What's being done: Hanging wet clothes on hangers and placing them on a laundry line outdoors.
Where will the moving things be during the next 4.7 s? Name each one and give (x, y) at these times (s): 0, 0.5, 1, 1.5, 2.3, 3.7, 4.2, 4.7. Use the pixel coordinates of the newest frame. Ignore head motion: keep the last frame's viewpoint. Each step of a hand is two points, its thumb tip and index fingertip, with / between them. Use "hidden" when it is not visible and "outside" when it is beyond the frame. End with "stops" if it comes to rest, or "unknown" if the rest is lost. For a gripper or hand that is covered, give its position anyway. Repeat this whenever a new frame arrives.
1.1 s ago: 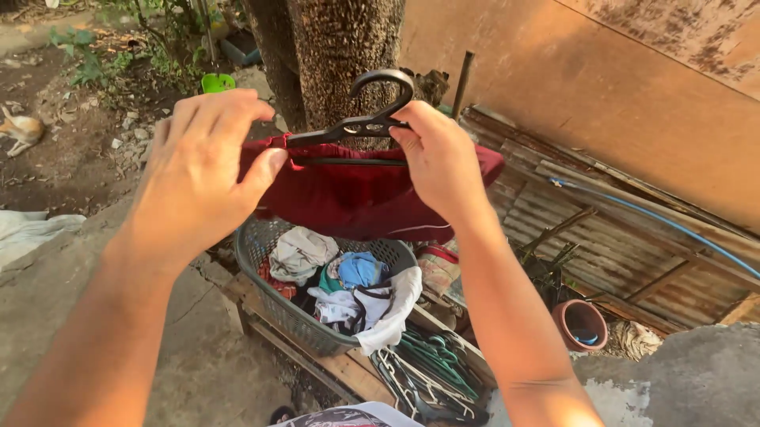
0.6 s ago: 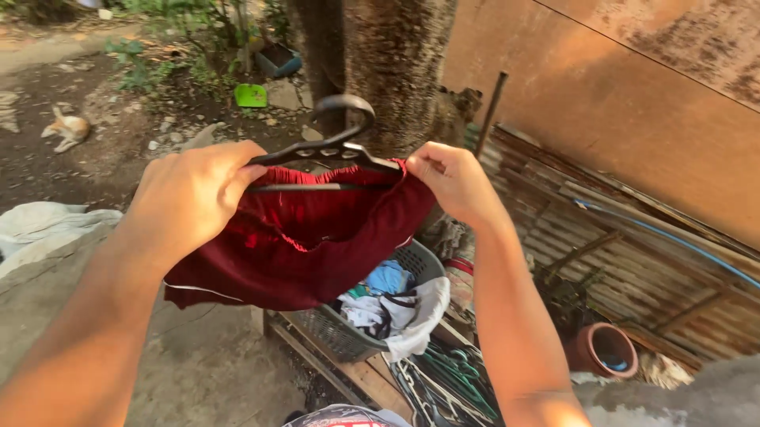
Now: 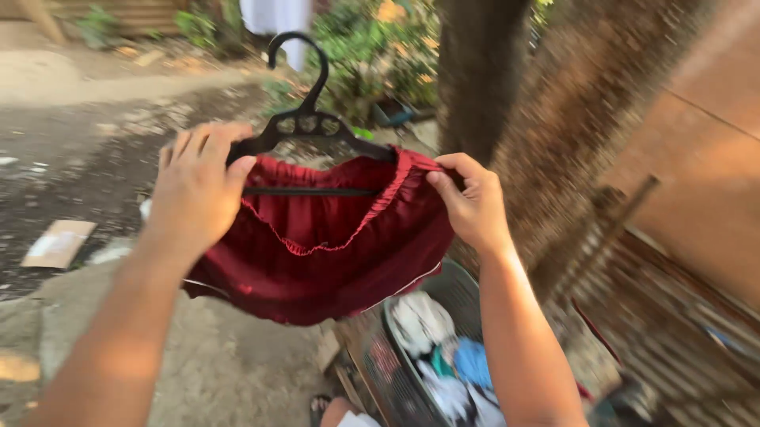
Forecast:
maroon shorts with white trim: (323, 247) (314, 94) outside outside outside hidden hidden hidden
black plastic hanger: (309, 130) outside outside outside hidden hidden hidden hidden
crumpled off-white garment: (419, 320) hidden hidden hidden hidden (453, 341) (480, 386) (488, 394)
orange patterned garment: (407, 330) (407, 330) (407, 330) (407, 330) (407, 330) (407, 330) (407, 330) (428, 330)
left hand: (252, 167)/(248, 141) (241, 52)/outside outside outside outside (426, 306)/(436, 302) (429, 295)/(434, 293) (440, 302)/(451, 292)
right hand: (431, 175)/(431, 168) (408, 20)/(411, 17) outside outside outside (452, 371)/(451, 362) (432, 380)/(438, 375) (445, 342)/(447, 329)

